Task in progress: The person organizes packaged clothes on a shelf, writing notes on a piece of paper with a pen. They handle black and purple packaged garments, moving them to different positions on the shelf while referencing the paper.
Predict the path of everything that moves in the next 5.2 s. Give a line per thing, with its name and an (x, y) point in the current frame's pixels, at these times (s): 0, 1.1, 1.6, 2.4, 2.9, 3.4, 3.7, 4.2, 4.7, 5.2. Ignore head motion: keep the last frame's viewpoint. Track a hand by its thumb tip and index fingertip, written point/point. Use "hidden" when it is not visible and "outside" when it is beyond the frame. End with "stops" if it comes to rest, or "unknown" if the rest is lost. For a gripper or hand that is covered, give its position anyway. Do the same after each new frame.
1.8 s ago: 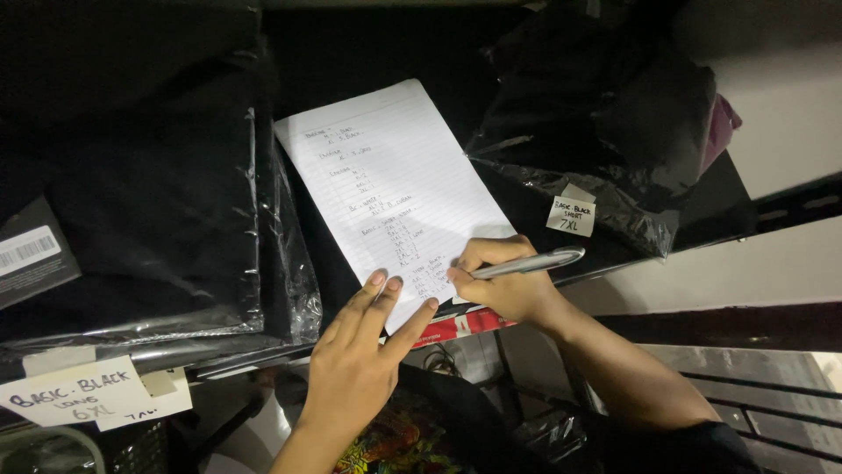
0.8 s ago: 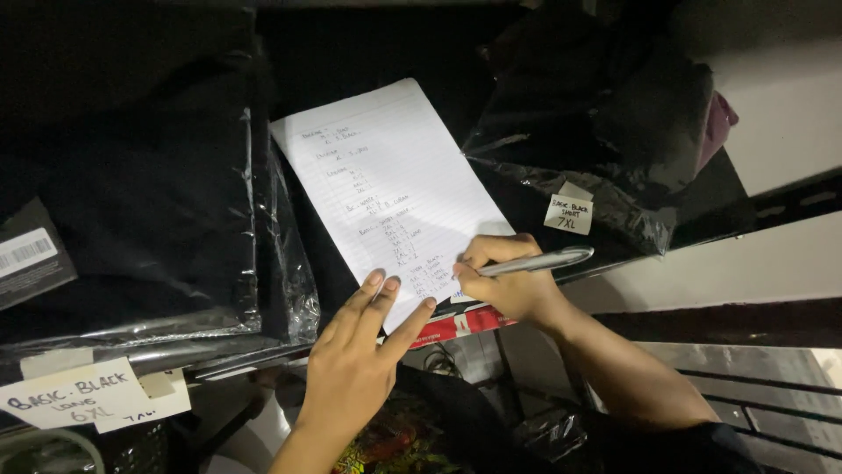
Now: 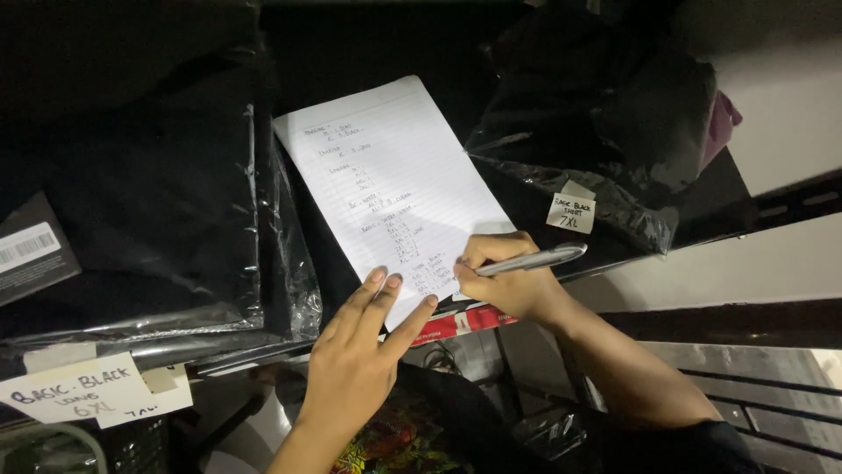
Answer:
silver pen: (529, 261) (532, 259) (559, 252) (508, 313) (552, 291) (550, 299) (605, 243) (568, 200) (607, 304) (713, 238)
black garment in plastic bag: (596, 121) (596, 121) (596, 121) (596, 121) (596, 121) (596, 121) (596, 121) (608, 105) (557, 202) (560, 228)
left hand: (379, 326)/(432, 300) (385, 324)/(435, 300) (386, 330)/(420, 300) (437, 329)/(416, 289) (451, 305)/(395, 256) (443, 313)/(378, 273) (443, 313)/(377, 285) (417, 334)/(396, 272) (365, 463)/(372, 415) outside
right hand: (457, 267)/(475, 286) (461, 263)/(484, 281) (542, 230)/(528, 256) (463, 318)/(498, 289) (517, 299)/(542, 267) (520, 298)/(538, 271) (565, 215)/(615, 212) (599, 188)/(599, 162) (591, 271)/(617, 255) (651, 232)/(669, 236)

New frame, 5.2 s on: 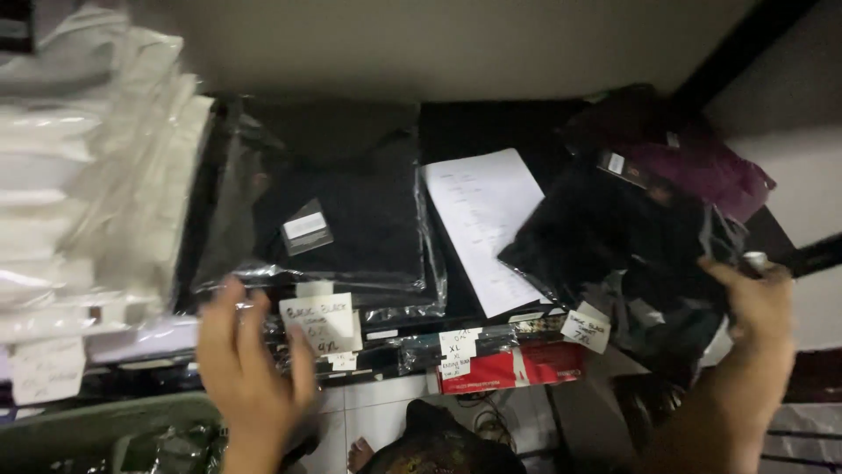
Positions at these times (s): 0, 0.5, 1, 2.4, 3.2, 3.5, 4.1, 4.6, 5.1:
silver pen: (753, 262) (583, 208) (430, 160) (474, 192) (673, 279) (736, 247) (737, 202) (677, 263) (694, 252)
black garment in plastic bag: (624, 258) (653, 151) (327, 187) (313, 202) stops
purple garment in plastic bag: (678, 161) (678, 161) (678, 161) (678, 161) (638, 250) (673, 242) (653, 222) (652, 221) (608, 254)
left hand: (287, 326)/(261, 296) (284, 302)/(271, 268) (289, 298)/(190, 273) (263, 314)/(231, 276) (512, 359)/(517, 324) (512, 329)/(523, 293) (473, 333)/(512, 296) (493, 320)/(524, 286) (494, 320)/(523, 287)
right hand: (701, 258)/(717, 263) (762, 101)/(762, 87) (409, 147)/(432, 137) (456, 166)/(481, 160) (638, 267)/(669, 256) (712, 258)/(729, 202) (727, 208)/(743, 173) (647, 269)/(663, 237) (665, 259)/(697, 233)

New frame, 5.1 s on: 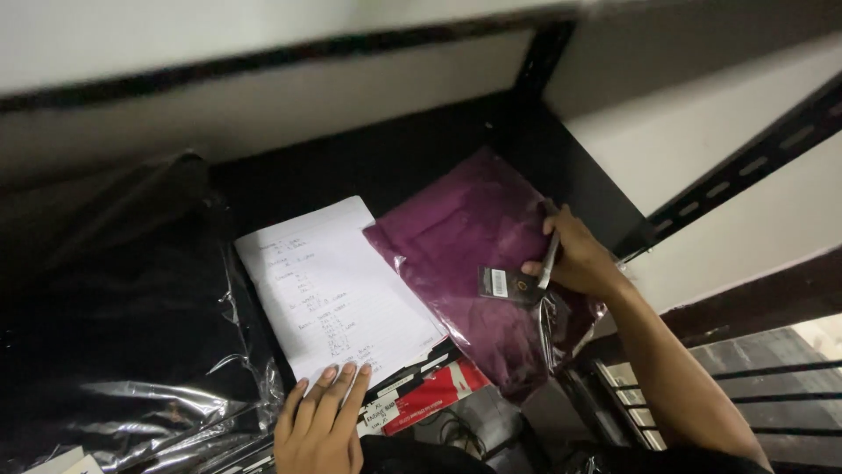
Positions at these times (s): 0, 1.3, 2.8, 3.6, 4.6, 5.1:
silver pen: (550, 257) (521, 291) (494, 356) (495, 354) (504, 344) (505, 340)
purple garment in plastic bag: (484, 267) (507, 214) (489, 274) (487, 277) (471, 277) (468, 279)
left hand: (345, 414)/(365, 369) (346, 415)/(366, 370) (370, 391)/(369, 368) (376, 385)/(374, 369) unknown
right hand: (526, 271)/(548, 236) (493, 277)/(521, 274) (482, 319)/(502, 333) (483, 321)/(500, 329) (492, 316)/(509, 327) (491, 314)/(509, 326)

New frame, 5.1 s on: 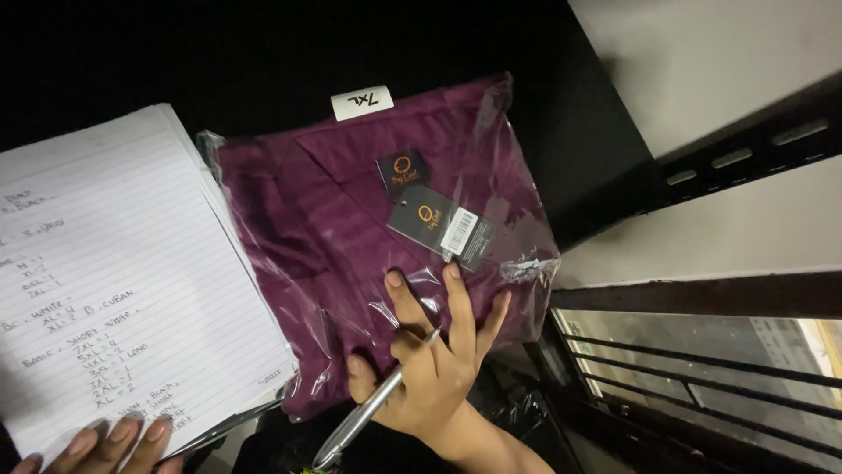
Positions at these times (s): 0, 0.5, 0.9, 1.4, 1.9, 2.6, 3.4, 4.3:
silver pen: (375, 400) (392, 374) (390, 273) (345, 84) outside outside outside outside
white lined notebook: (125, 290) (125, 290) (125, 290) (51, 304) (113, 381) outside outside outside
purple garment in plastic bag: (382, 237) (404, 236) (465, 169) (464, 19) (478, 81) stops
right hand: (353, 358)/(395, 361) (356, 334)/(400, 338) (350, 273)/(381, 229) (312, 91)/(339, 51) outside/(54, 358) outside outside outside

